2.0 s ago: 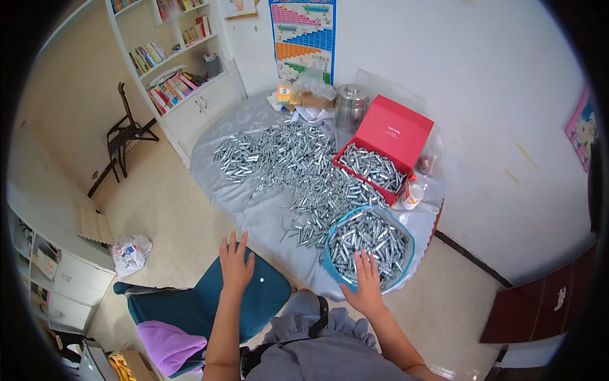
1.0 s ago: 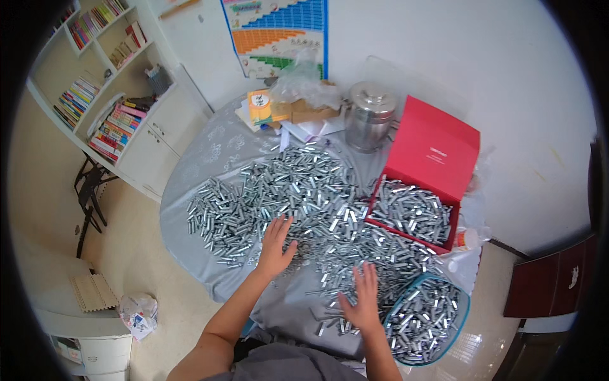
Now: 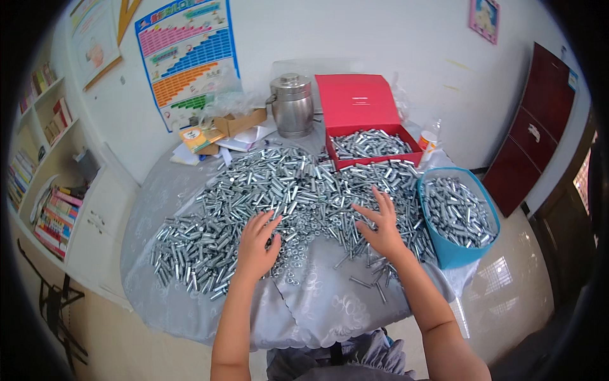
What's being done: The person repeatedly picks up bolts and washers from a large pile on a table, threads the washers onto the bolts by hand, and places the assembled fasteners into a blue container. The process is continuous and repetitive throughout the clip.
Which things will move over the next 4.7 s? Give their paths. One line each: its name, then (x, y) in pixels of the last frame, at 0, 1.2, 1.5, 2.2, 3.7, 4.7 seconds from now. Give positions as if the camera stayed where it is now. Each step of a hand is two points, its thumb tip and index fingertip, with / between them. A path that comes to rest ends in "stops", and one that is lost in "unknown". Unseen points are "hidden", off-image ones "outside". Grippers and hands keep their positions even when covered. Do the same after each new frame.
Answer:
silver metal anchor sleeve: hidden (291, 213) (294, 215) (315, 251) (298, 234) (276, 225)
silver threaded bolt: hidden (342, 246) (347, 228) (334, 252) (303, 234) hidden
left hand: (279, 236)/(280, 217) (288, 214)/(282, 207) (291, 209)/(286, 205) (308, 245)/(308, 241) (287, 235)/(297, 228) (265, 223)/(274, 225)
right hand: (360, 224)/(356, 209) (345, 247)/(344, 239) (358, 233)/(358, 225) (346, 252)/(345, 245) (352, 243)/(347, 237) (312, 255)/(304, 248)

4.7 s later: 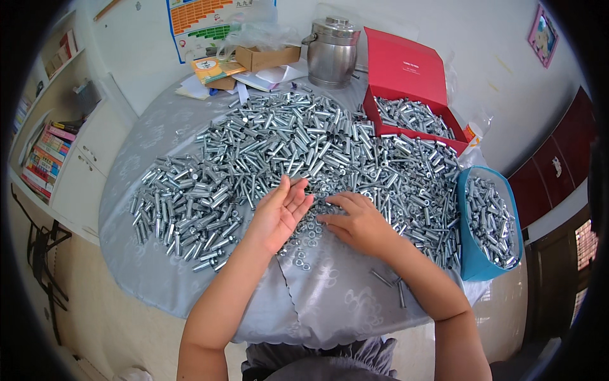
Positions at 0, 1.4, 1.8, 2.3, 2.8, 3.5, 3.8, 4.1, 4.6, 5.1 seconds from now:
silver metal anchor sleeve: (297, 182) (302, 182) (325, 200) (336, 213) (347, 226) (314, 205) (296, 201) (304, 206) (318, 214) (326, 223)
silver threaded bolt: hidden (309, 179) (332, 199) (343, 214) (354, 229) (319, 202) (299, 198) (310, 204) (326, 213) (331, 225)
flat silver washer: hidden hidden (371, 221) (359, 230) (358, 229) (319, 203) (299, 198) (309, 204) (325, 213) (331, 225)
small silver spring washer: hidden hidden hidden hidden hidden hidden (325, 227) (324, 228) (342, 222) (335, 226)
left hand: (282, 177)/(293, 182) (290, 178)/(305, 183) (312, 195)/(326, 201) unknown
right hand: (333, 227)/(325, 217) (342, 231)/(343, 225) (373, 222)/(371, 221) (365, 232)/(364, 232) (365, 234)/(365, 227) (333, 230)/(333, 209) (335, 235)/(330, 228) (324, 250)/(321, 240) (343, 225)/(343, 220) (341, 224)/(340, 222)

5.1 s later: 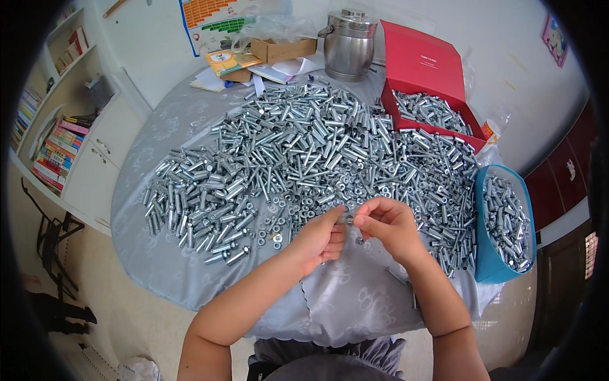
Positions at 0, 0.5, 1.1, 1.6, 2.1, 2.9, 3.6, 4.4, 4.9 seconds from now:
silver metal anchor sleeve: (343, 218) (334, 210) (335, 211) (348, 223) (346, 221) (343, 224) (348, 229) stops
silver threaded bolt: (347, 220) (340, 210) (342, 211) (354, 224) (353, 223) (350, 227) (356, 232) stops
flat silver washer: (347, 220) (339, 210) (341, 211) (355, 224) (353, 223) (350, 227) (356, 232) stops
small silver spring washer: (352, 221) (341, 211) (344, 212) (357, 225) (356, 224) (352, 228) (359, 233) stops
silver hex nut: (360, 241) (360, 241) (361, 229) (359, 225) (359, 225) (355, 229) (362, 235) stops
left hand: (341, 207)/(329, 231) (334, 200)/(321, 225) (335, 200)/(320, 225) (344, 204)/(333, 232) (337, 199)/(332, 229) (334, 203)/(334, 230) (340, 208)/(341, 234) stops
right hand: (358, 220)/(357, 217) (356, 232)/(357, 217) (365, 239)/(362, 229) (365, 235)/(363, 222) (355, 233)/(366, 220) (353, 243)/(361, 229) (346, 239)/(359, 224) (351, 240)/(363, 231) (355, 236)/(363, 228)

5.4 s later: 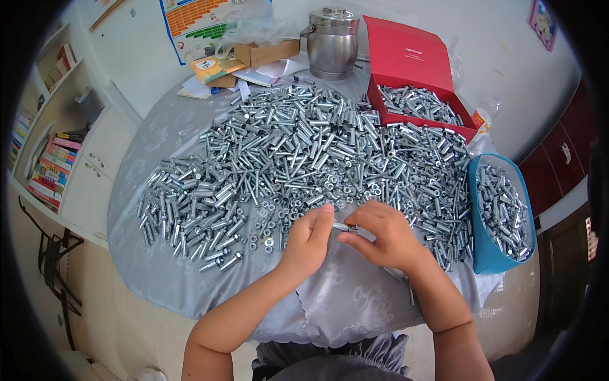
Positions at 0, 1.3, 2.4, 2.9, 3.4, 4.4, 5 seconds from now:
silver threaded bolt: hidden hidden hidden hidden (294, 188) (338, 210) (338, 211)
left hand: (327, 209)/(330, 231) (322, 208)/(323, 232) (227, 160)/(244, 167) (294, 193)/(295, 177) (295, 196)/(296, 185) (328, 210)/(324, 215) (331, 209)/(326, 219)
right hand: (342, 239)/(352, 225) (344, 230)/(350, 243) (371, 192)/(367, 211) (330, 228)/(318, 208) (337, 222)/(325, 209) (378, 204)/(375, 195) (374, 210)/(368, 202)

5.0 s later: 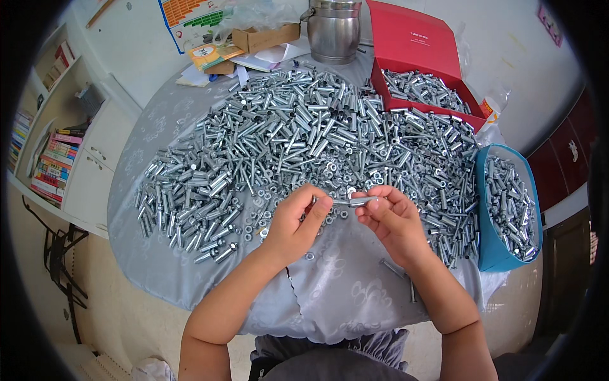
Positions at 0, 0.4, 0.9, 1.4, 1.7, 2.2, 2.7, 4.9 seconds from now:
silver threaded bolt: (336, 202) (341, 203) (343, 208) (340, 208) (338, 207) (361, 221) (365, 230) (348, 200)
silver metal anchor sleeve: (363, 201) (371, 199) (372, 199) (369, 200) (367, 202) (350, 223) (355, 228) (336, 201)
left hand: (328, 200)/(323, 210) (329, 203)/(322, 220) (343, 218)/(329, 220) (339, 217)/(325, 213) (337, 215)/(323, 211) (352, 242)/(328, 228) (346, 219)/(340, 236) (324, 193)/(324, 214)
right hand: (374, 201)/(369, 193) (380, 198)/(376, 190) (379, 198)/(377, 189) (374, 202)/(374, 194) (372, 208)/(373, 194) (355, 230)/(355, 217) (348, 240)/(351, 221) (366, 199)/(368, 196)

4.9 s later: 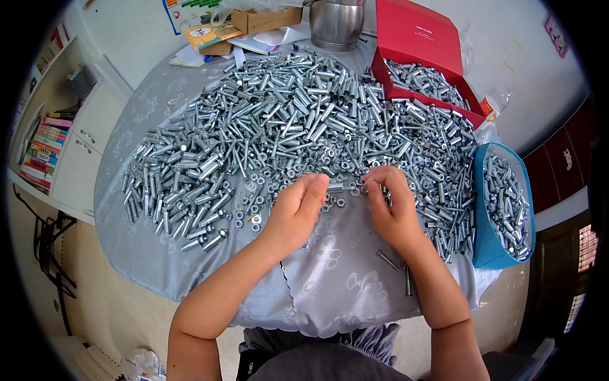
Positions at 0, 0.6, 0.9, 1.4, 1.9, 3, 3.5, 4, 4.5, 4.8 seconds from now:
silver threaded bolt: (347, 188) (354, 198) (353, 196) (367, 218) (352, 194) (335, 170) (338, 177) (341, 179) (342, 185) (354, 199)
silver metal anchor sleeve: (335, 188) (344, 197) (342, 195) (356, 214) (337, 194) (319, 174) (324, 180) (325, 181) (327, 187) (339, 198)
flat silver washer: (365, 186) (360, 198) (359, 197) (366, 217) (347, 194) (330, 171) (334, 178) (337, 180) (339, 186) (350, 199)
left hand: (322, 178)/(320, 202) (330, 188)/(326, 212) (328, 185)/(326, 208) (346, 203)/(339, 223) (327, 174)/(324, 211) (305, 155)/(307, 193) (312, 160)/(310, 197) (313, 161)/(311, 199) (316, 166)/(314, 202) (331, 176)/(325, 213)
right hand: (365, 187)/(368, 184) (366, 193)/(360, 195) (363, 194)/(358, 199) (343, 230)/(356, 213) (356, 213)/(369, 192) (360, 202)/(338, 188) (359, 210)/(362, 202) (361, 212)/(366, 204) (359, 213)/(363, 206) (368, 208)/(370, 198)

